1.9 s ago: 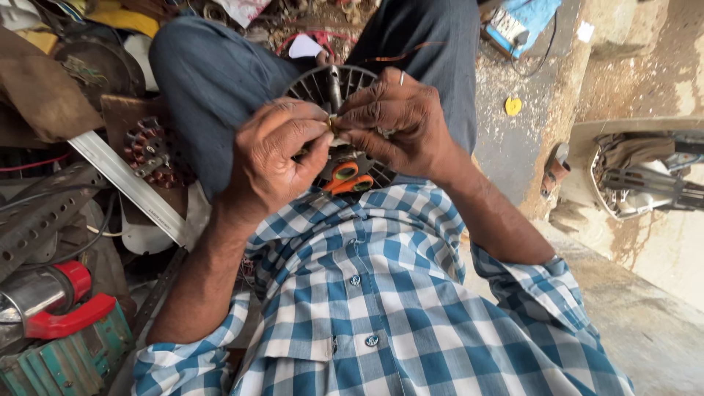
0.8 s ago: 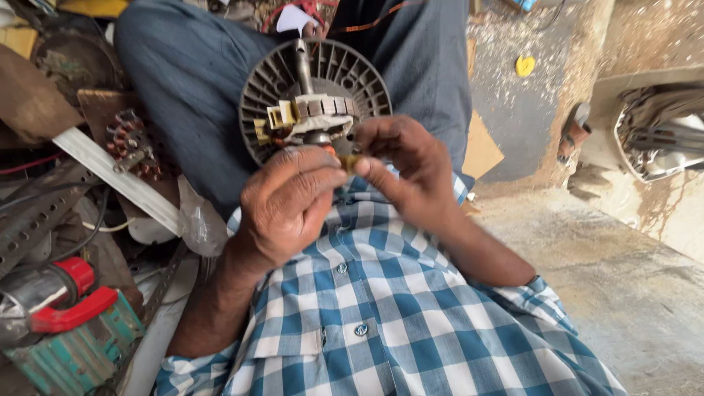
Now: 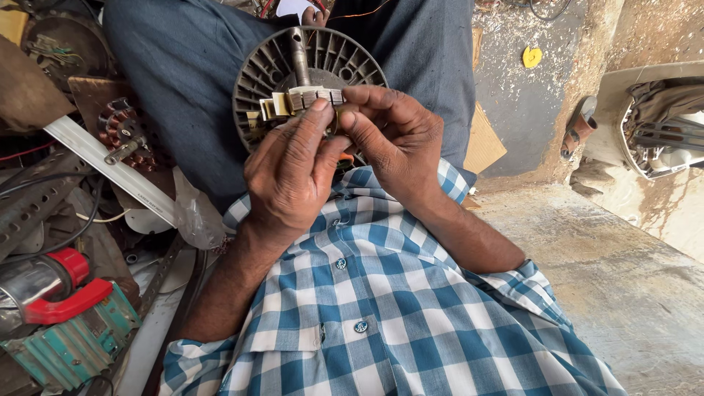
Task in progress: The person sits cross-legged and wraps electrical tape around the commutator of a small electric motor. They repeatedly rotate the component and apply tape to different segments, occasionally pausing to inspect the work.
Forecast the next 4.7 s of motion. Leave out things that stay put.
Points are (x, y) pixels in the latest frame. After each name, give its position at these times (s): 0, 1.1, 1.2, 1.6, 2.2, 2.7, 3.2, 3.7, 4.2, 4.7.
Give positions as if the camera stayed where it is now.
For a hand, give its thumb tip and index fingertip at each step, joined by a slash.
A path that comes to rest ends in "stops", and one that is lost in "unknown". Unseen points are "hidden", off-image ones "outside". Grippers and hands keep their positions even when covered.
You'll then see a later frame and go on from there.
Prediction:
motor stator with metal shaft: (311, 102) (312, 102) (317, 106) (315, 104) (313, 104) (311, 99) (329, 113) hidden hidden hidden
small yellow insulation strip: (334, 121) (345, 138) (361, 137) (355, 133) (344, 120) (349, 110) hidden hidden hidden hidden
left hand: (339, 134)/(320, 106) (330, 115)/(304, 61) (330, 124)/(313, 85) (354, 149)/(347, 128) (338, 131)/(321, 110) (340, 108)/(330, 72) (336, 89)/(338, 91) (334, 103)/(324, 101) (327, 106)/(329, 117) (327, 151)/(319, 150)
right hand: (352, 121)/(351, 93) (351, 152)/(357, 92) (365, 150)/(371, 85) (365, 144)/(380, 104) (352, 141)/(374, 101) (353, 121)/(386, 67) (341, 125)/(351, 65) (334, 141)/(341, 84) (330, 143)/(342, 83) (333, 140)/(337, 95)

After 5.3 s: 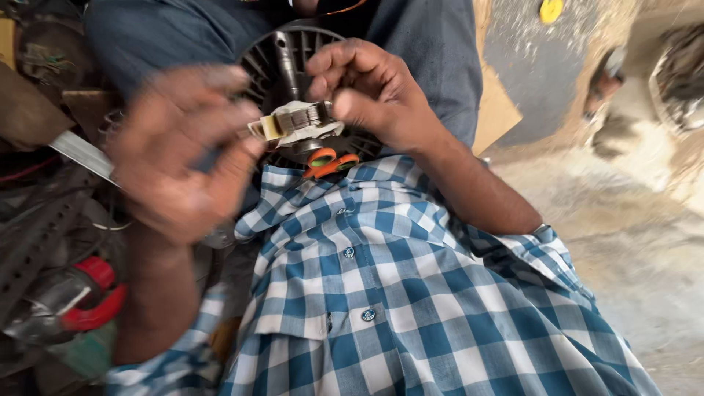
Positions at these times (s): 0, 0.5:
motor stator with metal shaft: (299, 121) (321, 94)
small yellow insulation strip: (329, 110) (343, 81)
left hand: (274, 113)/(268, 88) (313, 104)/(306, 93)
right hand: (340, 112)/(323, 72) (350, 87)/(346, 72)

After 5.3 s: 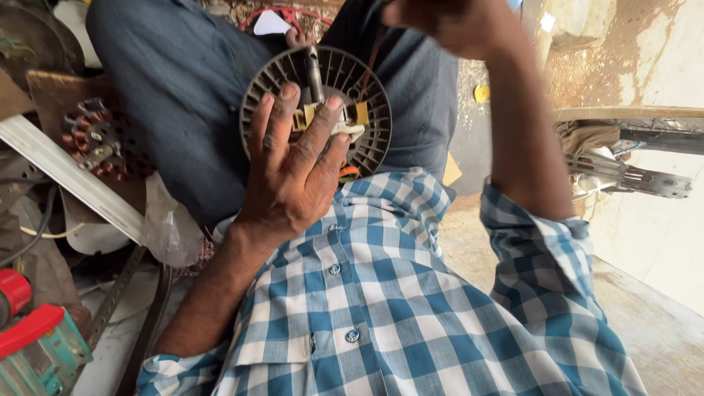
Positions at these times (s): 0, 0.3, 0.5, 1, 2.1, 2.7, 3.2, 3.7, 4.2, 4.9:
motor stator with metal shaft: (328, 119) (319, 123) (318, 120) (318, 120) (330, 110) (328, 114) (330, 113) (315, 102) (319, 102) (320, 98)
small yellow insulation strip: (361, 113) (361, 113) (361, 113) (361, 113) hidden hidden hidden (343, 92) stops
thin copper wire: hidden hidden (404, 106) (357, 68) hidden hidden hidden hidden hidden hidden
left hand: (346, 143)/(346, 133) (339, 74)/(325, 66) (304, 82)/(306, 71) (293, 128)/(287, 99) (309, 100)/(310, 88) (311, 106)/(317, 79) (308, 103)/(316, 79) (294, 134)/(281, 109) (281, 112)/(260, 74) (291, 109)/(280, 56)

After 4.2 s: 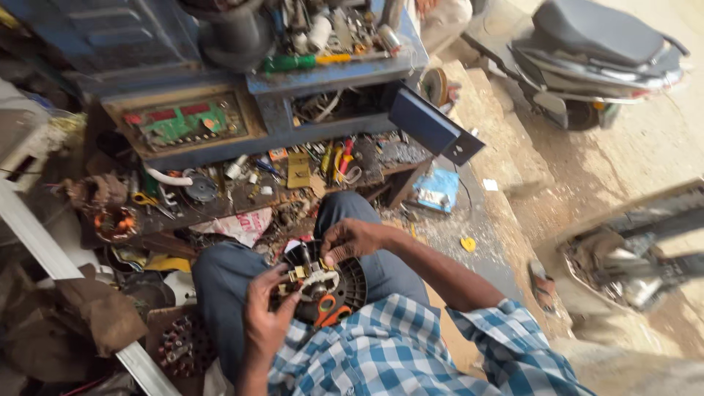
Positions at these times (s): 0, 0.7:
left hand: (297, 293)/(281, 273) (304, 290)/(293, 260)

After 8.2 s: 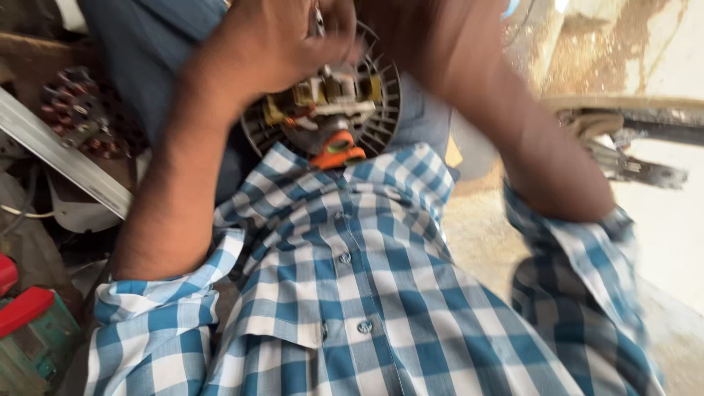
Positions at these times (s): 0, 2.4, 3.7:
motor stator with metal shaft: (330, 97) (333, 99) (345, 97)
left hand: (365, 47)/(343, 39) (365, 32)/(350, 25) (311, 107)/(298, 50)
right hand: (374, 45)/(375, 43) (388, 15)/(394, 14) (359, 21)/(368, 23)

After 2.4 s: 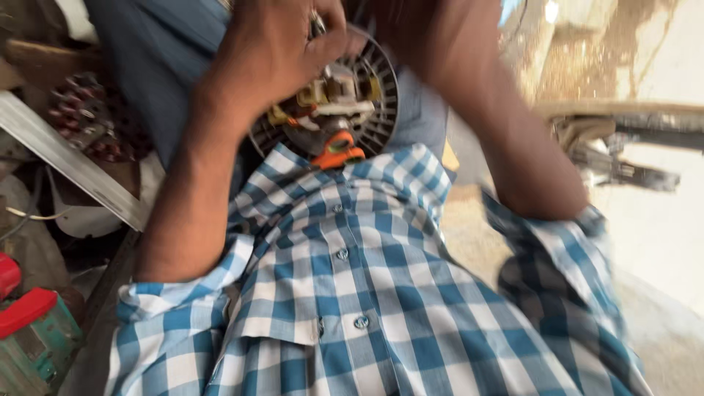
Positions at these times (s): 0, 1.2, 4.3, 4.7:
thin copper wire: hidden (366, 58) hidden (377, 81)
left hand: (360, 35)/(346, 28) (308, 106)/(296, 51) (341, 57)/(342, 49) (354, 120)/(358, 109)
right hand: (382, 21)/(388, 20) (354, 26)/(363, 28) (360, 119)/(370, 113) (397, 71)/(397, 70)

